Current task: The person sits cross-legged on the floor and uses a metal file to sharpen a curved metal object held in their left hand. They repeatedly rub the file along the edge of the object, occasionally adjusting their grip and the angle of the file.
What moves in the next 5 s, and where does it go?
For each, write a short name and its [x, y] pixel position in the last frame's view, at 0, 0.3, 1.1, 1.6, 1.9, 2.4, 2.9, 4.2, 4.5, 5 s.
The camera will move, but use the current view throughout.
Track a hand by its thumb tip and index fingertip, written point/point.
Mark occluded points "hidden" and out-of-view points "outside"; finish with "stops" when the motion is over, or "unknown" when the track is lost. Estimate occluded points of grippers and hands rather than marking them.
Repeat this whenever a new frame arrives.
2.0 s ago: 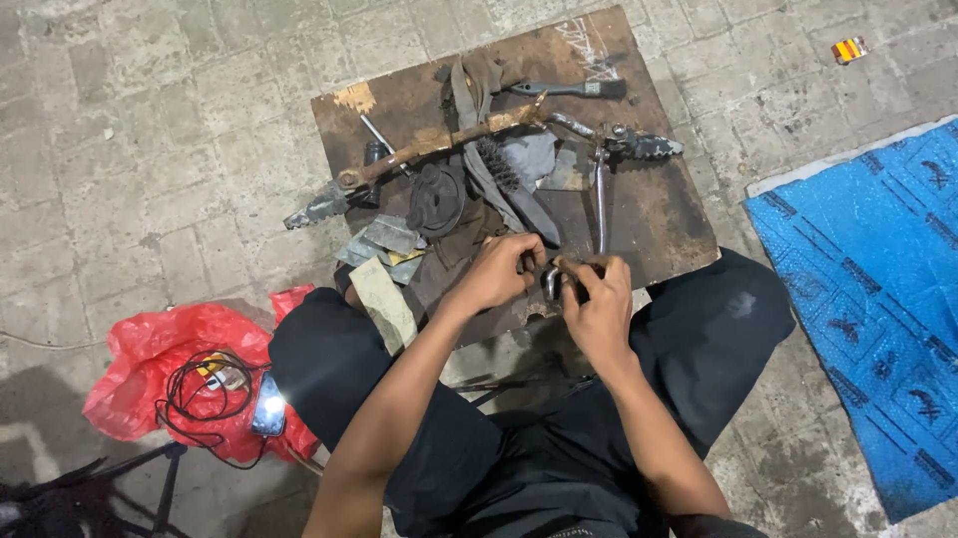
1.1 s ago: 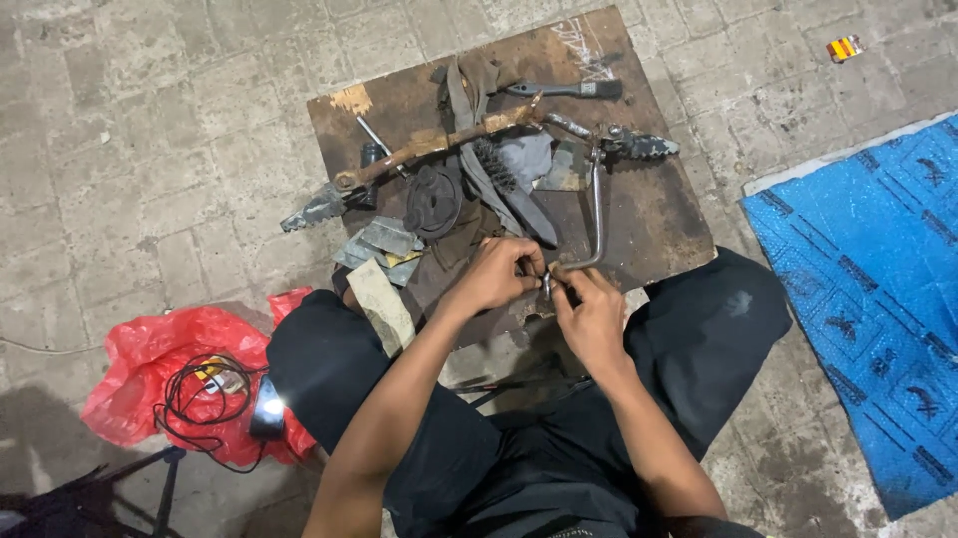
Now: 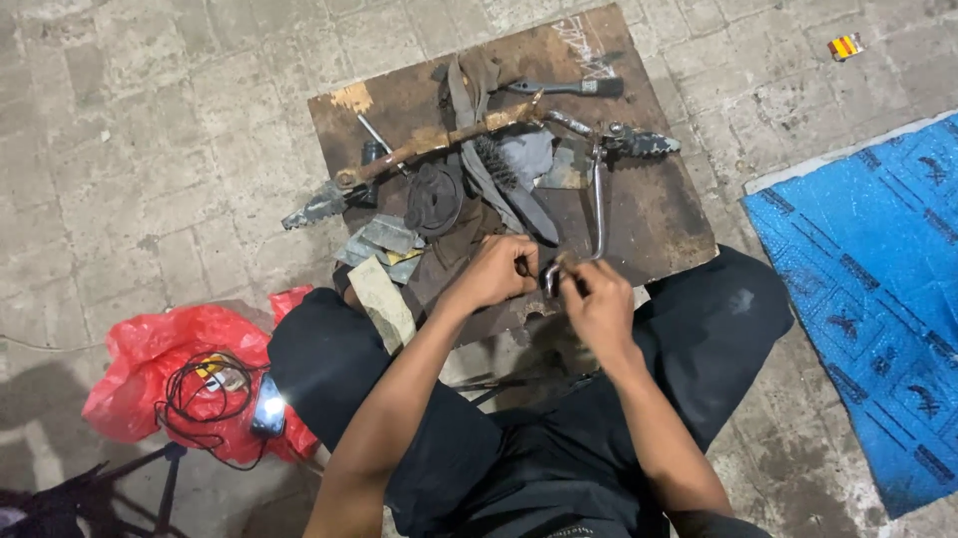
right hand: [564, 279]/[565, 275] [559, 284]/[557, 279] [558, 280]/[555, 277] [559, 281]/[558, 279] [553, 288]/[554, 284] [555, 283]/[555, 279] [563, 280]/[565, 280] [579, 274]/[579, 266] [571, 274]/[573, 266] [580, 269]/[583, 261]

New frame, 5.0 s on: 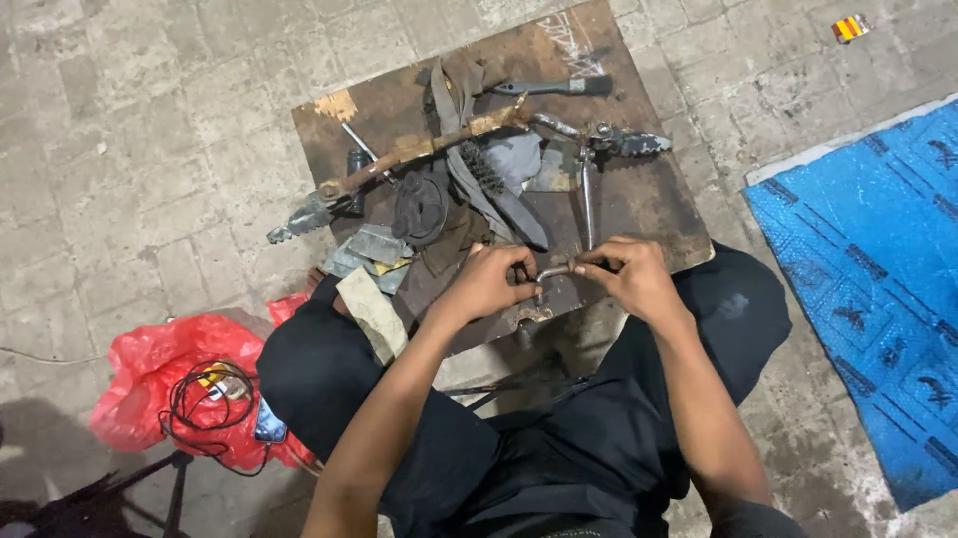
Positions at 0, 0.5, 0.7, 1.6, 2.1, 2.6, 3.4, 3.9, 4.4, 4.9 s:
small brown abrasive piece (file): [576, 265] [585, 264] [565, 273] [556, 273] [566, 268] [555, 270] [558, 269] [586, 249] [573, 248] [567, 250]
curved chrome metal lever: [588, 220] [592, 217] [603, 217] [612, 208] [612, 208] [613, 211] [615, 211] [611, 215] [609, 228] [611, 272]
left hand: [539, 293]/[529, 279] [534, 291]/[528, 279] [531, 294]/[525, 280] [532, 294]/[527, 281] [529, 292]/[525, 279] [528, 291]/[522, 279] [527, 289]/[522, 276] [532, 286]/[524, 270] [533, 276]/[523, 258] [528, 269]/[520, 258]
right hand: [576, 271]/[580, 263] [587, 271]/[591, 262] [567, 277]/[571, 271] [556, 279]/[566, 275] [566, 272]/[577, 269] [555, 275]/[569, 269] [559, 271]/[571, 270] [587, 248]/[598, 243] [573, 253]/[579, 250] [566, 255]/[577, 258]

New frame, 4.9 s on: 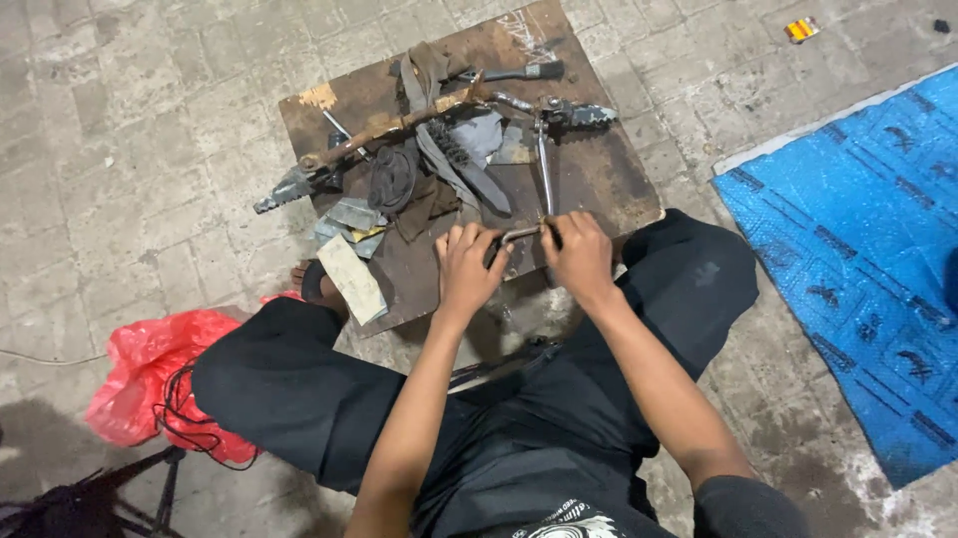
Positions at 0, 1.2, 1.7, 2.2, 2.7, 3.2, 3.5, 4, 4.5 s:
small brown abrasive piece (file): [545, 224] [536, 221] [528, 226] [536, 245] [546, 314] [523, 284] [537, 274] [537, 232] [530, 230]
curved chrome metal lever: [546, 187] [568, 198] [567, 202] [549, 256] [549, 256] [549, 256] [549, 256] [543, 206] [544, 202]
left hand: [509, 243]/[502, 235] [518, 248]/[507, 234] [516, 250]/[505, 235] [540, 407]/[528, 365] [534, 413]/[533, 388] [560, 402]/[538, 381] [562, 401]/[547, 392] [511, 254]/[510, 237] [517, 260]/[508, 240]
right hand: [544, 229]/[554, 232] [534, 221]/[539, 228] [529, 224]/[539, 232] [540, 252]/[552, 259] [551, 329]/[555, 320] [530, 295]/[533, 295] [540, 283]/[543, 281] [538, 236]/[542, 237] [533, 235]/[546, 242]

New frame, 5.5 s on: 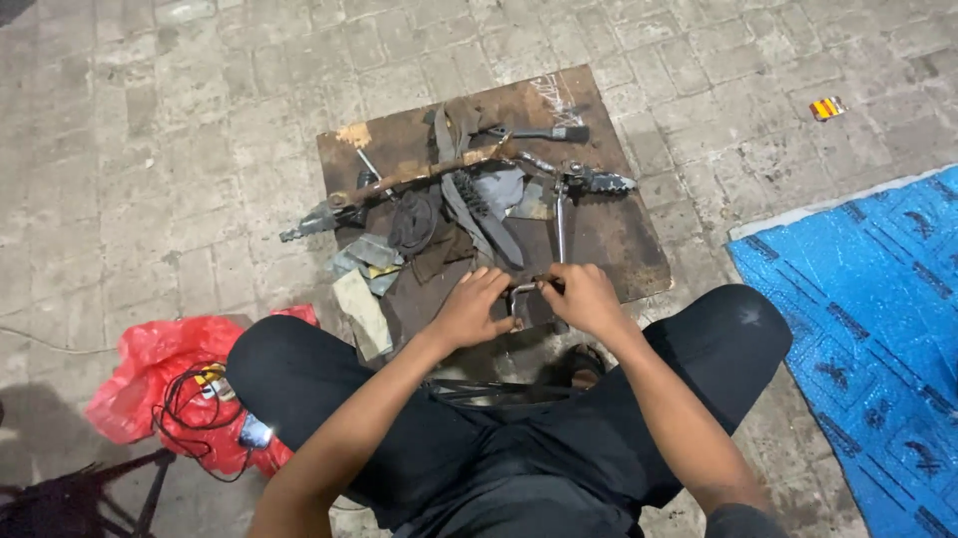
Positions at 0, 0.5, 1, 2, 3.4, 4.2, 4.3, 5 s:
small brown abrasive piece (file): [542, 279] [522, 252] [525, 259] [531, 279] [530, 288] [548, 279] [538, 276] [543, 271]
curved chrome metal lever: [561, 239] [521, 149] [524, 120] [529, 116] [547, 127] [558, 128] [558, 130] [550, 129]
left hand: [518, 320]/[510, 291] [507, 288]/[500, 262] [505, 295]/[506, 263] [511, 308]/[514, 274] stops
right hand: [550, 290]/[551, 283] [529, 260]/[533, 254] [526, 265]/[525, 260] [537, 280]/[539, 281] [532, 292]/[535, 295] [543, 283]/[545, 288] [535, 285]/[538, 292] [536, 281]/[538, 282]

